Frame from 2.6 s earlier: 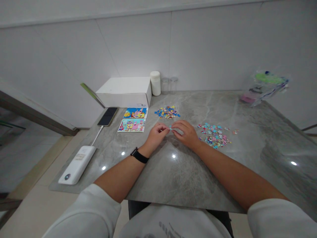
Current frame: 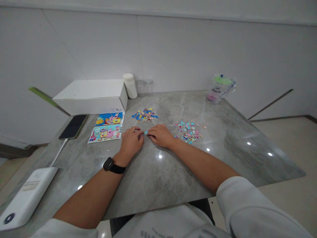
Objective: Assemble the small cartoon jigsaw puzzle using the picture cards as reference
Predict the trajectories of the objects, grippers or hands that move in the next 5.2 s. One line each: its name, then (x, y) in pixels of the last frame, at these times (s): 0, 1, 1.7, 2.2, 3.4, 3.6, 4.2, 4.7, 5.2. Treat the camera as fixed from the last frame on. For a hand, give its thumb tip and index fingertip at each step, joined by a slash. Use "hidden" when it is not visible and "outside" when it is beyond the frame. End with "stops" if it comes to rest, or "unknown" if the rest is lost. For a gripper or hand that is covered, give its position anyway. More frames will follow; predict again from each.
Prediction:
dark blue and purple puzzle piece: hidden hidden hidden hidden (188, 136) (191, 135) (155, 142) stops
left hand: (142, 135)/(144, 133) (147, 134)/(150, 132) (171, 142)/(171, 138) (181, 140)/(184, 135) (142, 134)/(144, 130) (130, 132)/(133, 129) (142, 139)/(145, 135) (154, 147)/(153, 140) (152, 145)/(151, 140)
right hand: (149, 137)/(147, 136) (198, 119)/(197, 117) (194, 132)/(187, 132) (193, 132)/(186, 131) (191, 139)/(186, 139) (191, 138)/(190, 139) (155, 143)/(157, 141) (154, 143)/(156, 140) (155, 145)/(154, 139)

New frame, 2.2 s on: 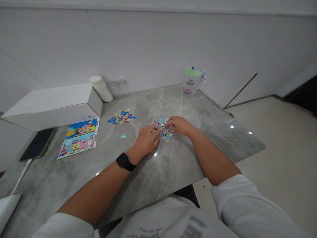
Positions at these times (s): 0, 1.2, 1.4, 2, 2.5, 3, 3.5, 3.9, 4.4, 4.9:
dark blue and purple puzzle piece: hidden (167, 132) (168, 131) (128, 145) (129, 145) (128, 144) (120, 148) stops
left hand: (159, 137)/(161, 132) (115, 139)/(118, 135) (102, 139)/(107, 136) (116, 144)/(119, 139) (129, 150)/(127, 143) (127, 148)/(126, 144) (120, 150)/(121, 147) stops
right hand: (171, 127)/(165, 128) (169, 134)/(165, 135) (169, 133)/(168, 134) (127, 147)/(131, 144) (127, 146)/(131, 143) (129, 148)/(130, 142) (144, 139)/(138, 133) (136, 139)/(130, 138) (128, 136)/(123, 136) (127, 136)/(122, 136)

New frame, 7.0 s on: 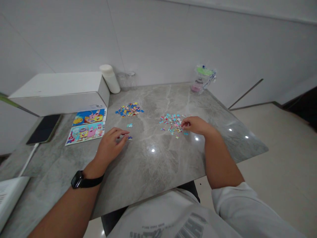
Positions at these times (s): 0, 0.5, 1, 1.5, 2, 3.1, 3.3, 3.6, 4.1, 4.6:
pink multicolored puzzle piece: hidden hidden hidden hidden hidden (183, 122) (180, 121) (176, 122) (167, 126) (144, 132)
right hand: (184, 129)/(181, 130) (175, 135)/(173, 134) (180, 135)/(179, 135) (182, 127)/(180, 126) (188, 126)/(184, 125) (183, 125)/(182, 126) (179, 122)/(180, 123) (175, 125)/(177, 124) (167, 128)/(168, 129) (147, 132)/(148, 132)

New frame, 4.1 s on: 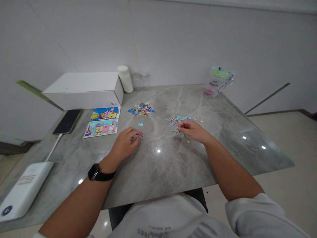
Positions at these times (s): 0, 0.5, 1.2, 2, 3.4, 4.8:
pink multicolored puzzle piece: (179, 128) (157, 132) (153, 134) (150, 135) stops
red and blue puzzle piece: hidden hidden hidden hidden (178, 119) (144, 133)
right hand: (178, 130)/(179, 131) (158, 132)/(158, 133) (154, 134)/(153, 133) (152, 137)/(151, 135) (178, 121)/(178, 119) (145, 136)/(145, 133)

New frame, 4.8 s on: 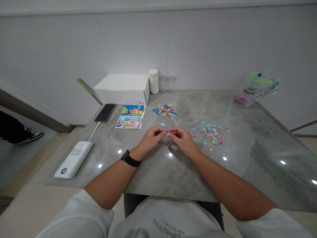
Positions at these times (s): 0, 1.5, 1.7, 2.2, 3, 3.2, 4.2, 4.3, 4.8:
left hand: (167, 132)/(165, 135) (160, 136)/(161, 135) (160, 136)/(162, 135) (160, 136)/(162, 134) (163, 136)/(164, 135) stops
right hand: (168, 135)/(168, 133) (165, 138)/(164, 137) (165, 138)/(164, 137) (181, 128)/(176, 125) (221, 123)/(217, 121) (207, 126)/(205, 124) (202, 128)/(201, 125) (201, 129)/(201, 123) (202, 131)/(197, 128)

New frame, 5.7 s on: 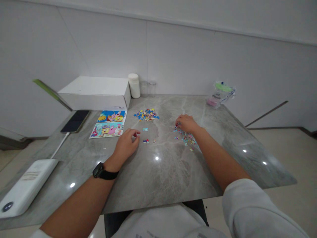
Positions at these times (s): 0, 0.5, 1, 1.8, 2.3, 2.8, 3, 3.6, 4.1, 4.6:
magenta puzzle piece: (177, 124) (158, 117) (146, 132) (147, 130) (145, 137) stops
left hand: (138, 136)/(140, 134) (142, 138)/(143, 136) (145, 136)/(144, 138) (145, 139)/(144, 137) (142, 142)/(141, 139) (143, 142)/(142, 139) (143, 142)/(142, 139) (142, 142)/(143, 140) (143, 140)/(143, 138) (143, 138)/(144, 138)
right hand: (179, 126)/(176, 126) (160, 118)/(157, 119) (147, 133)/(146, 134) (147, 131)/(148, 131) (146, 137)/(146, 137) (145, 137)/(144, 137) (146, 137)/(144, 137) (145, 138)/(144, 137) (155, 119)/(153, 117) (183, 127)/(181, 126)

